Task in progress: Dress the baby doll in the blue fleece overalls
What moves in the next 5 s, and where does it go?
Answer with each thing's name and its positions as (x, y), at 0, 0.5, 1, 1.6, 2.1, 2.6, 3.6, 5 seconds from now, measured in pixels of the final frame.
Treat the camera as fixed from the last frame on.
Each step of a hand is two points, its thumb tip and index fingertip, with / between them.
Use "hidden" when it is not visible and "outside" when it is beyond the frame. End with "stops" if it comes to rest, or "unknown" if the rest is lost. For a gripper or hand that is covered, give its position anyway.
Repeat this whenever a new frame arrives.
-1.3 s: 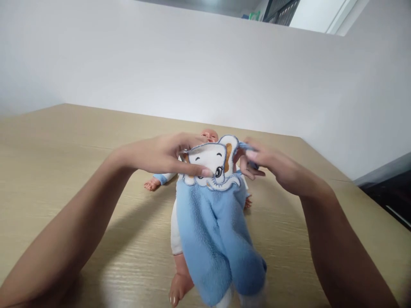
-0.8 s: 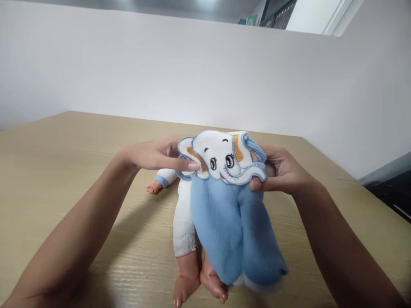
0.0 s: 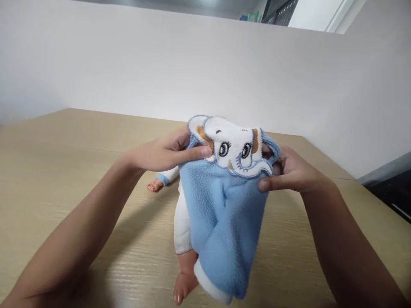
blue fleece overalls: (223, 201) (220, 205) (221, 205) (223, 205) (224, 189) (222, 180) (199, 224) (192, 251)
left hand: (225, 159)/(207, 161) (203, 181)/(193, 177) (200, 192)/(188, 180) (192, 193)/(185, 176) unknown
right hand: (252, 188)/(242, 166) (236, 207)/(210, 180) (229, 200)/(211, 167) (242, 212)/(230, 200) (242, 218)/(228, 197) (240, 236)/(211, 196) (205, 222)/(199, 213) unknown

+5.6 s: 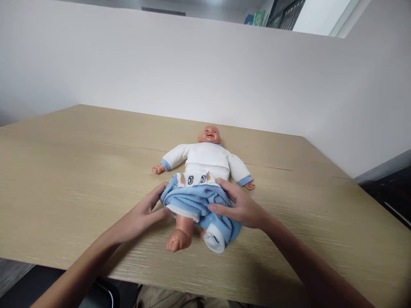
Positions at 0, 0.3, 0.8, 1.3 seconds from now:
blue fleece overalls: (200, 204) (206, 213) (213, 215) (218, 213)
left hand: (175, 201)/(181, 184) (181, 197)/(184, 185) (215, 198)/(207, 190) (213, 210)/(212, 196)
right hand: (206, 210)/(204, 188) (217, 205)/(214, 196) (227, 190)/(225, 181) (238, 191)/(232, 191)

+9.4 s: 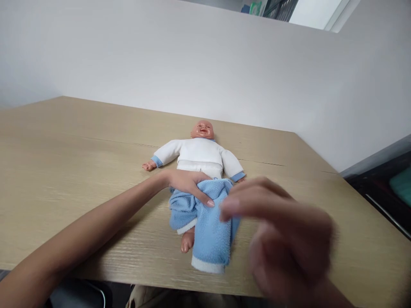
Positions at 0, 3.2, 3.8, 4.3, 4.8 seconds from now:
blue fleece overalls: (204, 217) hidden (209, 217) (217, 216) (215, 211)

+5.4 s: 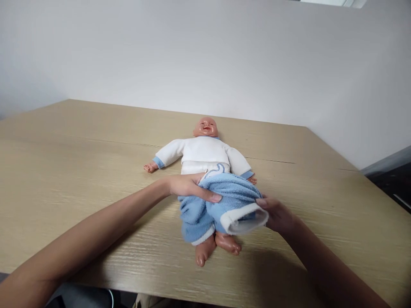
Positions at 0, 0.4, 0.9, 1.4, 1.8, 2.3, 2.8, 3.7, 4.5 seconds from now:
blue fleece overalls: (218, 205) (214, 204) (220, 221) (216, 236) (214, 235) (216, 217) (209, 214) (199, 203) (199, 195)
baby doll: (204, 164) (204, 164) (204, 164) (204, 164) (204, 164) (204, 164) (204, 164) (204, 164) (201, 173)
left hand: (223, 204)/(245, 186) (217, 211)/(241, 188) (218, 226)/(233, 212) (219, 234)/(224, 208) (214, 238)/(223, 208) (217, 228)/(225, 204) (204, 228)/(200, 207) (179, 177)/(184, 177) (180, 159)/(185, 161)
right hand: (253, 202)/(246, 211) (236, 197)/(226, 187) (224, 229)/(221, 218) (231, 255)/(237, 241) (235, 250)/(232, 232) (238, 228)/(243, 212) (235, 230)/(234, 213) (225, 183)/(224, 186) (226, 158)/(217, 159)

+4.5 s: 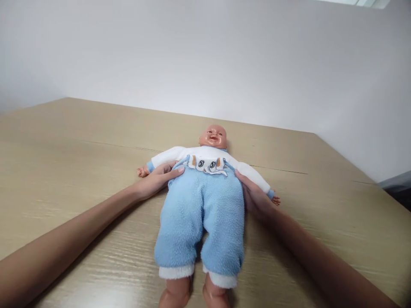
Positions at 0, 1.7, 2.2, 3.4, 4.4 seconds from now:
left hand: (184, 168)/(189, 170) (175, 173)/(175, 175) (185, 165)/(185, 169) (183, 163)/(187, 166) (175, 159)/(176, 158)
right hand: (235, 168)/(225, 169) (238, 184)/(238, 185) (233, 176)/(235, 175) (234, 174)/(235, 178) unknown

